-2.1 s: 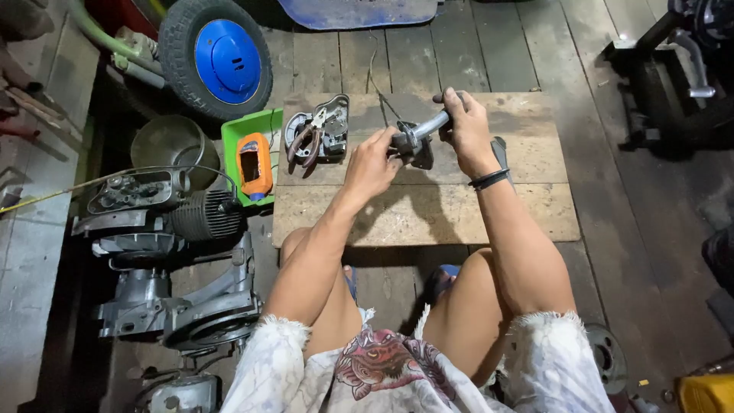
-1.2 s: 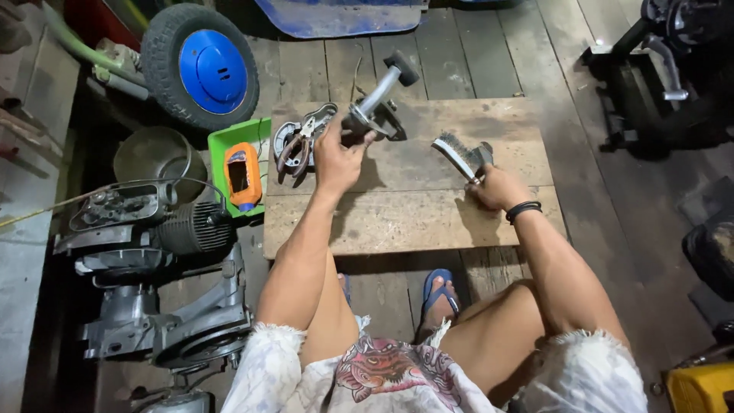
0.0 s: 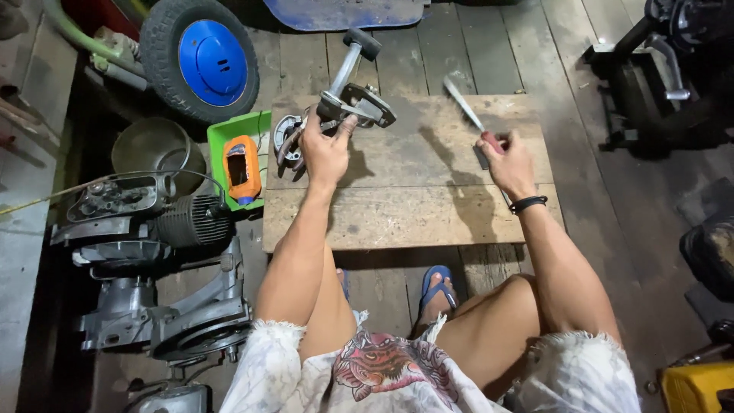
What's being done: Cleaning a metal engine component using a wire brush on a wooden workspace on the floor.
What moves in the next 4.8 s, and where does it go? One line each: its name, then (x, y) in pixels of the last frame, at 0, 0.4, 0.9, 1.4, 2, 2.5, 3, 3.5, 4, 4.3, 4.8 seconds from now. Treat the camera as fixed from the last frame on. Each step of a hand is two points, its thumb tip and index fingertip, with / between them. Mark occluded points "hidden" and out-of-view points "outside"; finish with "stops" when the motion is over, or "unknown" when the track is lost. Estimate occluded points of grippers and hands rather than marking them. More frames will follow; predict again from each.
metal brake pedal assembly: (351, 92) (362, 91) (357, 87) (369, 92) (367, 94) (364, 95) (341, 90) (351, 90) (343, 92) (350, 91) (362, 94)
wire brush with red handle: (471, 117) (472, 105) (445, 114) (410, 121) (395, 120) (392, 123) (392, 128) (390, 120) (392, 125) (395, 123) (402, 129)
left hand: (360, 115)/(343, 113) (372, 117)/(353, 111) (369, 114)/(350, 108) (378, 125)/(358, 115) (370, 128)/(353, 119) (370, 126)/(353, 116) (350, 118)/(331, 111) (364, 124)/(346, 115) (350, 121)/(329, 111) (357, 119)/(338, 111) (363, 123)/(341, 111)
right hand: (479, 143)/(493, 137) (483, 137)/(492, 146) (478, 160)/(475, 132) (435, 157)/(428, 135) (417, 153)/(410, 132) (417, 157)/(410, 136) (427, 162)/(420, 145) (420, 158)/(414, 136) (423, 160)/(417, 137) (424, 159)/(418, 137) (428, 168)/(428, 145)

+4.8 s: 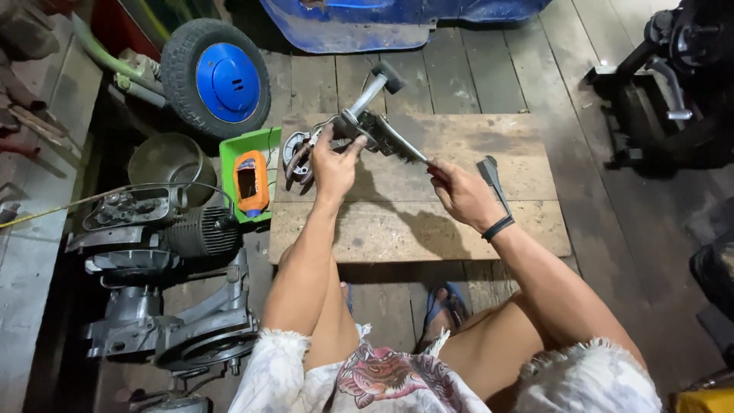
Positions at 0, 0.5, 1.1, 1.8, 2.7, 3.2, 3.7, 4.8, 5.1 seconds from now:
metal brake pedal assembly: (367, 112) (354, 108) (366, 112) (352, 107) (342, 105) (360, 113) (363, 115) (354, 109) (369, 114)
wire brush with red handle: (406, 146) (405, 148) (397, 136) stops
left hand: (368, 139)/(347, 129) (361, 132)/(345, 130) (364, 136)/(347, 127) (361, 132)/(343, 127) (351, 129)/(335, 125) (364, 141)/(346, 132) (367, 144)/(347, 134) (352, 135)/(338, 129) (375, 142)/(359, 132)
right hand: (431, 183)/(430, 161) (436, 185)/(434, 165) (422, 176)/(420, 153) (426, 176)/(423, 155) (425, 173)/(422, 154) (414, 170)/(410, 149) (414, 171)/(412, 150) (415, 175)/(414, 152) (415, 168)/(414, 145)

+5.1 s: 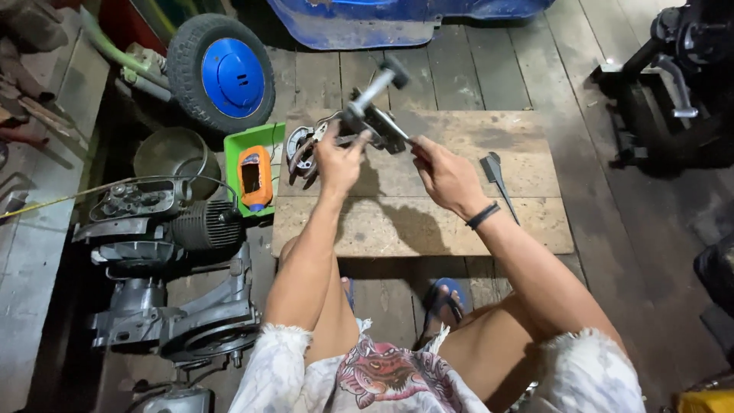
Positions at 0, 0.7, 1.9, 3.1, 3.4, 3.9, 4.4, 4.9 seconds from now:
metal brake pedal assembly: (372, 108) (343, 101) (374, 103) (359, 101) (372, 103) (370, 126) (367, 109) (354, 99)
wire brush with red handle: (398, 132) (402, 138) (405, 131) (400, 129) (400, 127) (497, 152) (429, 156) (434, 138)
left hand: (377, 135)/(361, 126) (347, 121)/(332, 117) (373, 130)/(358, 123) (367, 126)/(352, 120) (373, 127)/(353, 116) (370, 150)/(354, 147) (367, 129)/(349, 123) (347, 110)/(330, 96)
right hand: (417, 162)/(416, 139) (429, 175)/(426, 153) (428, 165)/(422, 144) (422, 165)/(423, 144) (420, 158)/(420, 138) (494, 192)/(500, 186) (447, 189)/(450, 163) (457, 175)/(459, 144)

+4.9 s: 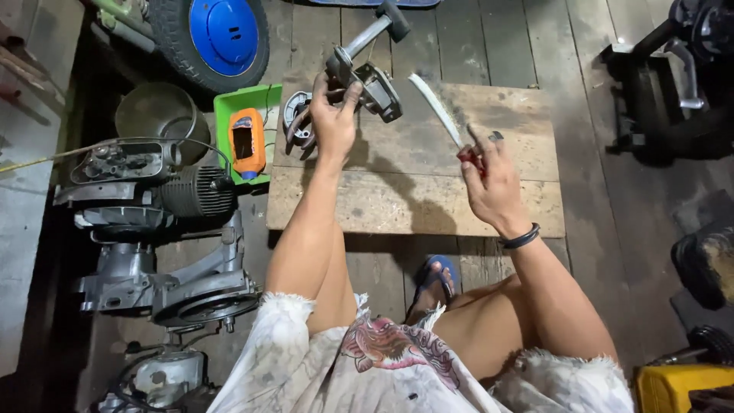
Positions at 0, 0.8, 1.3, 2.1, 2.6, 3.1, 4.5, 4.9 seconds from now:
metal brake pedal assembly: (365, 70) (352, 66) stops
wire brush with red handle: (447, 119) (418, 123) (416, 124) (410, 124) (419, 123) (408, 120) stops
left hand: (357, 82)/(338, 64) (344, 83)/(329, 72) (349, 86)/(332, 74) (345, 82)/(331, 74) (343, 83)/(329, 77) (340, 82)/(323, 77) (346, 82)/(331, 77) (337, 84)/(323, 77)
right hand: (468, 160)/(473, 128) (436, 167)/(449, 159) (438, 168)/(448, 157) (434, 163)/(441, 153) (437, 162)/(445, 154) (429, 160)/(439, 153) stops

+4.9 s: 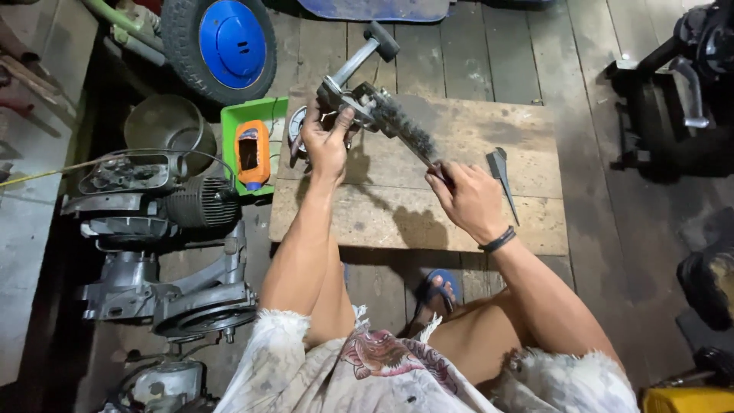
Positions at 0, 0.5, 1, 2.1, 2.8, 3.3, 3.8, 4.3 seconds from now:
metal brake pedal assembly: (353, 84) (357, 81) (358, 84) (427, 127) (433, 141) (414, 146) (419, 147) (420, 143)
wire brush with red handle: (411, 135) (423, 140) (491, 130) (539, 94) (537, 99) (498, 99) (512, 99) (512, 95)
left hand: (340, 105)/(327, 98) (352, 103)/(337, 96) (345, 103)/(329, 92) (409, 145)/(401, 125) (416, 156)/(413, 135) (396, 133)/(396, 140) (410, 145)/(407, 151) (398, 119)/(399, 120)
right hand: (430, 178)/(441, 171) (441, 179)/(450, 172) (485, 171)/(506, 174) (458, 121)/(463, 126) (454, 130)/(456, 138) (426, 148)/(426, 156) (441, 143)/(439, 152) (436, 140)/(432, 145)

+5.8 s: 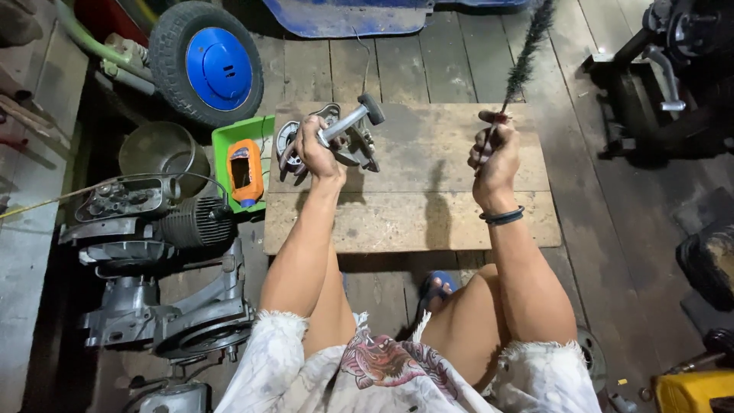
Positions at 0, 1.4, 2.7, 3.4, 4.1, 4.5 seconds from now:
metal brake pedal assembly: (349, 132) (350, 114) (382, 128) (378, 119) (345, 103) (338, 100)
wire brush with red handle: (517, 73) (378, 145) (397, 155) (384, 137) (385, 142) (377, 140)
left hand: (313, 119)/(322, 129) (320, 97)/(332, 116) (387, 131)/(367, 126) (382, 117)/(362, 113) (349, 103)/(326, 103) (340, 102)/(319, 103)
right hand: (500, 126)/(489, 118) (404, 186)/(393, 163) (416, 194)/(410, 169) (402, 168)/(394, 144) (416, 189)/(410, 166) (407, 183)/(402, 164)

